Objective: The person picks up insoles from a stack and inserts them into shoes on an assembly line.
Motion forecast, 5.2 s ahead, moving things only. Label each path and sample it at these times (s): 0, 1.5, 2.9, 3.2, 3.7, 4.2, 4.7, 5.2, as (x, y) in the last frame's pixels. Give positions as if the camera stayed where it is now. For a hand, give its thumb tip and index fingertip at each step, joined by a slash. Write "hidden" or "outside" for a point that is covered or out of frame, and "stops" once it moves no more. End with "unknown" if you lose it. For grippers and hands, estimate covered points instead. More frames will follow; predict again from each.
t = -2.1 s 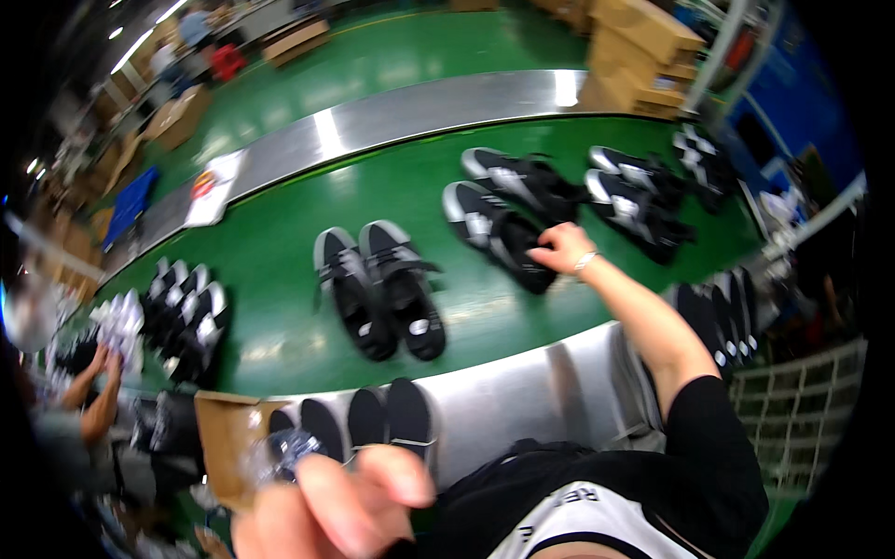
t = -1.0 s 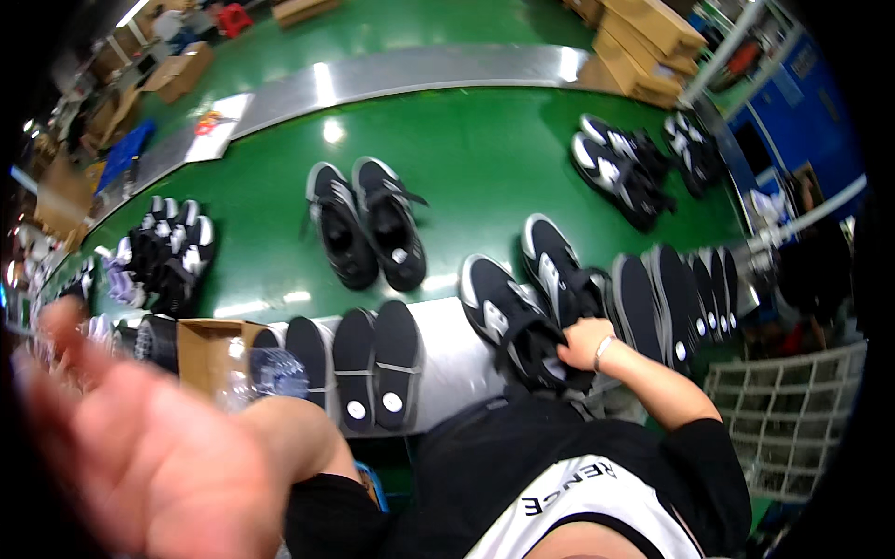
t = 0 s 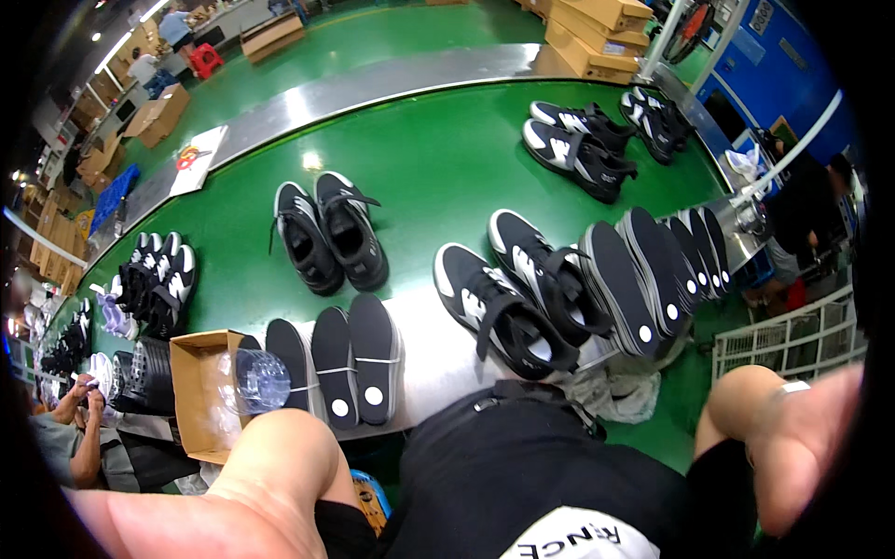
black and grey sneaker: (503, 310) (479, 310) (475, 303) (479, 305) (480, 300) (473, 308) (438, 294) (438, 294)
black insole: (620, 286) (544, 327) hidden (514, 324) (511, 334) (507, 346) stops

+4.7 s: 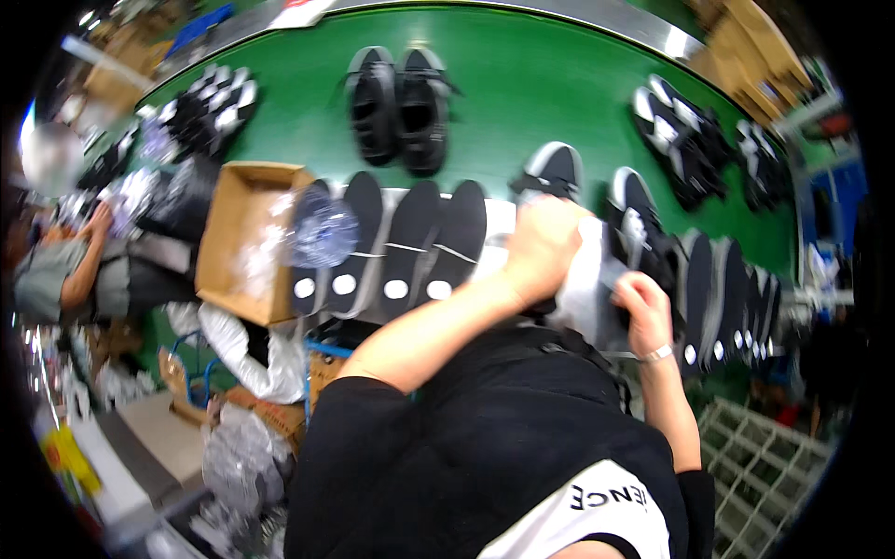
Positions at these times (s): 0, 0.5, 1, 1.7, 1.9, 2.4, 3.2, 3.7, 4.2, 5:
black and grey sneaker: (638, 231) (638, 231) (613, 224) (608, 211) (610, 209) (615, 234) (607, 240) (605, 233) (594, 233) (614, 273)
black insole: (730, 300) (730, 300) (730, 300) (728, 280) (729, 285) (678, 343) (640, 319) hidden hidden (622, 318)
left hand: (587, 239)/(584, 225) (307, 214)/(293, 196) (634, 291)/(649, 218) (643, 261)/(645, 251) (650, 251)/(648, 239) (644, 235)/(636, 223) (648, 249)/(641, 238) (649, 254)/(641, 238) (637, 264)/(633, 252) (628, 264)/(623, 255)
right hand: (618, 287)/(614, 291) (664, 317)/(672, 305) (636, 329)/(647, 312) (731, 288)/(737, 292) (743, 284)/(744, 288) (681, 334)/(678, 343) (646, 349)/(664, 333) (629, 302)/(626, 295) (621, 321)/(621, 317) (633, 281)/(618, 288)

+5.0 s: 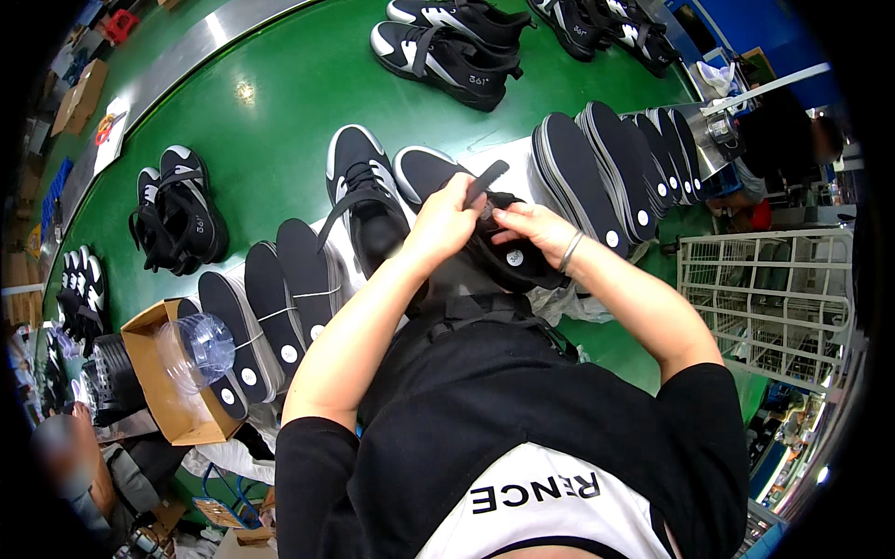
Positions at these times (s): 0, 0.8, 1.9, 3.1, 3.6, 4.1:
black and grey sneaker: (366, 196) (366, 196) (307, 150) (236, 145) stops
black and grey sneaker: (473, 214) (432, 202) (386, 155) (286, 134) stops
black and grey sneaker: (441, 63) (441, 63) (441, 63) (409, 153) (436, 189) (429, 211)
black and grey sneaker: (459, 20) (459, 20) (459, 20) (446, 111) (487, 163) (487, 163)
black insole: (509, 252) hidden (397, 190) (309, 143) hidden hidden
black insole: (580, 179) (580, 179) (580, 179) (580, 179) (574, 156) (575, 170)
left hand: (481, 198)/(473, 190) (508, 251)/(503, 236) (355, 175)/(334, 147) (447, 196)/(404, 156) (463, 199)/(455, 177) (433, 170)/(426, 175)
right hand: (495, 211)/(491, 223) (533, 239)/(526, 242) (475, 221)/(473, 210) (462, 166)/(477, 163) (559, 183)/(568, 178) (585, 189)/(593, 186)

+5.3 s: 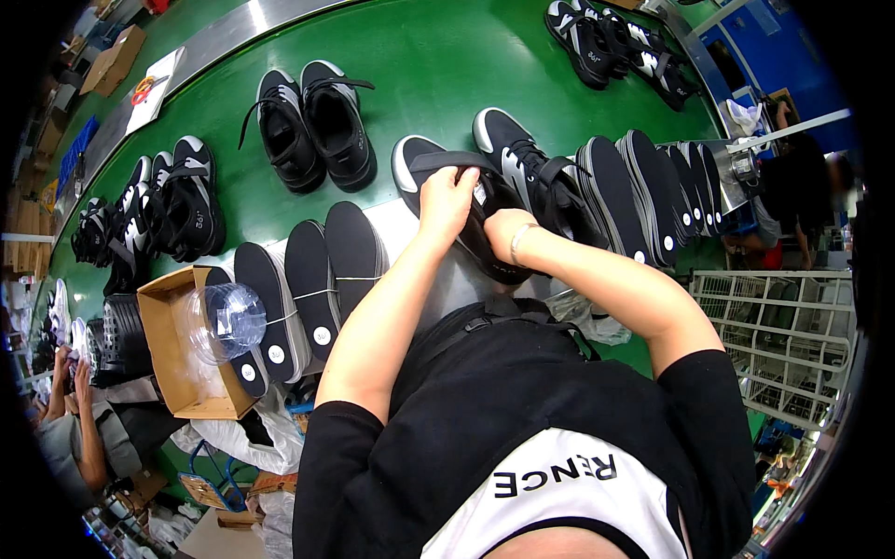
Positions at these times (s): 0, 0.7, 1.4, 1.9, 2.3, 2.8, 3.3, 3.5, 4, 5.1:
black and grey sneaker: (459, 207) (459, 209) (462, 208) (430, 193) stops
black and grey sneaker: (534, 175) (534, 175) (534, 175) (534, 175) (534, 175) (516, 186) (510, 179) (511, 176) (515, 207) (514, 210)
black insole: (650, 193) (650, 193) (650, 193) (650, 193) (650, 193) (650, 193) (653, 176) (655, 178) (635, 271) hidden
left hand: (476, 169)/(470, 174) (476, 174)/(473, 174) (487, 181)/(484, 185) (506, 226)/(499, 211) (203, 303)/(187, 298) (544, 230)/(543, 162) (559, 205)/(557, 199) (566, 202)/(562, 192) (532, 169)/(521, 168) (530, 175)/(520, 173)
right hand: (499, 240)/(498, 237) (514, 259)/(512, 252) (487, 205)/(490, 220) (524, 238)/(524, 244) (576, 247)/(581, 236) (580, 254)/(584, 233) (651, 203)/(666, 199) (656, 202)/(671, 201) (627, 261)/(628, 278) (545, 247)/(545, 246)

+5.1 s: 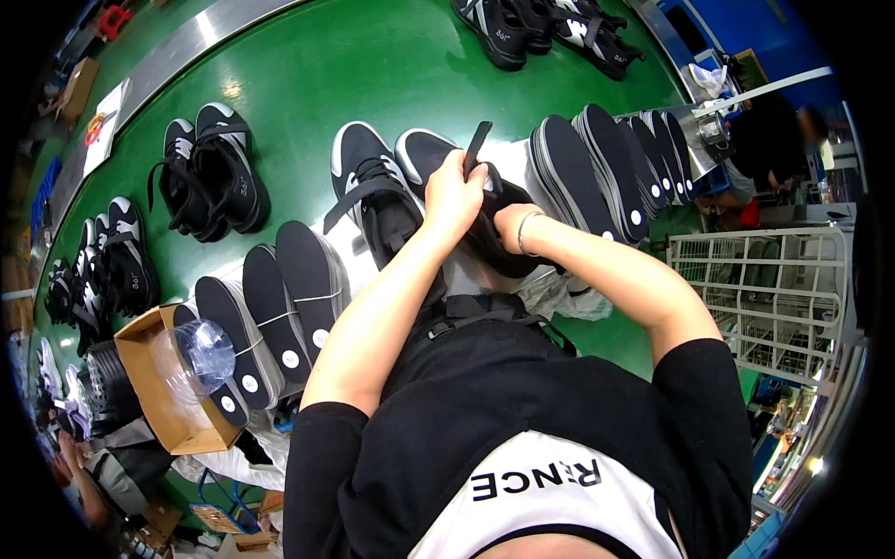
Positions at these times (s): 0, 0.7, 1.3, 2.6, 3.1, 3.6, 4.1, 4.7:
black and grey sneaker: (473, 203) (476, 202) (479, 204) (485, 216) (496, 219) (471, 208) (458, 210) (459, 211)
left hand: (482, 167)/(473, 165) (486, 170)/(476, 166) (492, 184)/(484, 175) (491, 200)/(491, 176) (500, 187)/(477, 152) (217, 314)/(214, 300) (382, 283)/(378, 264) (465, 226)/(448, 207)
right hand: (508, 238)/(509, 236) (519, 247)/(518, 243) (507, 243)/(503, 237) (509, 211)/(510, 216) (551, 217)/(550, 216) (526, 296)/(512, 261) (522, 288)/(511, 275) (519, 287)/(503, 270)

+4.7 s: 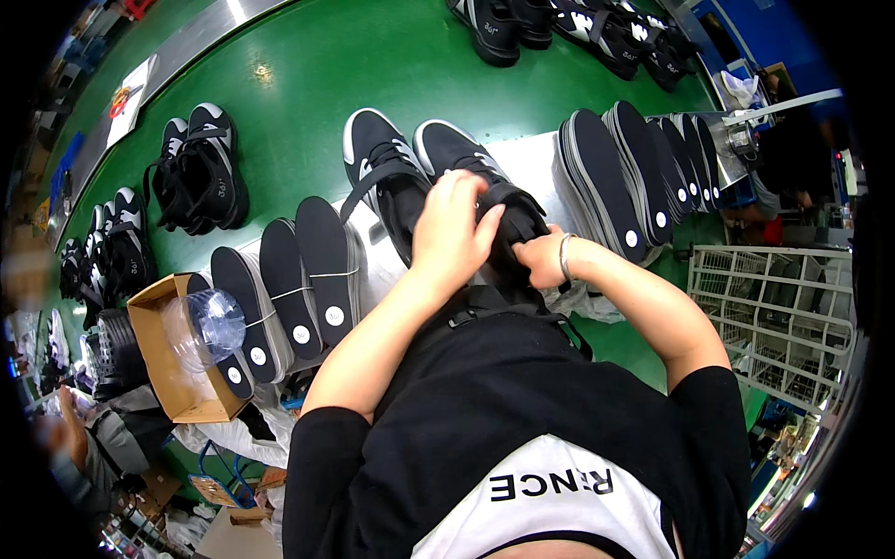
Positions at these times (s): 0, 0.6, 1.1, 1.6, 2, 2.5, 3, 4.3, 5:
black and grey sneaker: (389, 182) (385, 181) (392, 161) (287, 128) stops
black and grey sneaker: (487, 196) (469, 192) (480, 181) (341, 107) stops
black and grey sneaker: (484, 28) (484, 28) (484, 28) (484, 28) (470, 17) (458, 130) (461, 178) (460, 192) (453, 192)
black and grey sneaker: (530, 21) (530, 21) (530, 21) (530, 21) outside (509, 94) (531, 164) stops
black insole: hidden (493, 233) (488, 220) (368, 113) (368, 113) (368, 113) hidden hidden hidden
black insole: (606, 179) (606, 179) (606, 179) (606, 179) (606, 179) (606, 179) (605, 154) (506, 223) hidden
left hand: (492, 209)/(477, 188) (488, 236)/(432, 186) (451, 209)/(430, 169) (401, 146)/(392, 121) (453, 244)/(443, 210) (481, 176)/(441, 152) (496, 212)/(480, 169) (466, 152)/(458, 155) (462, 155)/(459, 159)
right hand: (541, 276)/(526, 259) (531, 208)/(529, 185) (492, 106)/(487, 70) (506, 70)/(508, 46) (496, 48)/(507, 35) (510, 172)/(524, 162) (588, 183)/(601, 169) (533, 268)/(547, 242) (500, 235)/(496, 227)

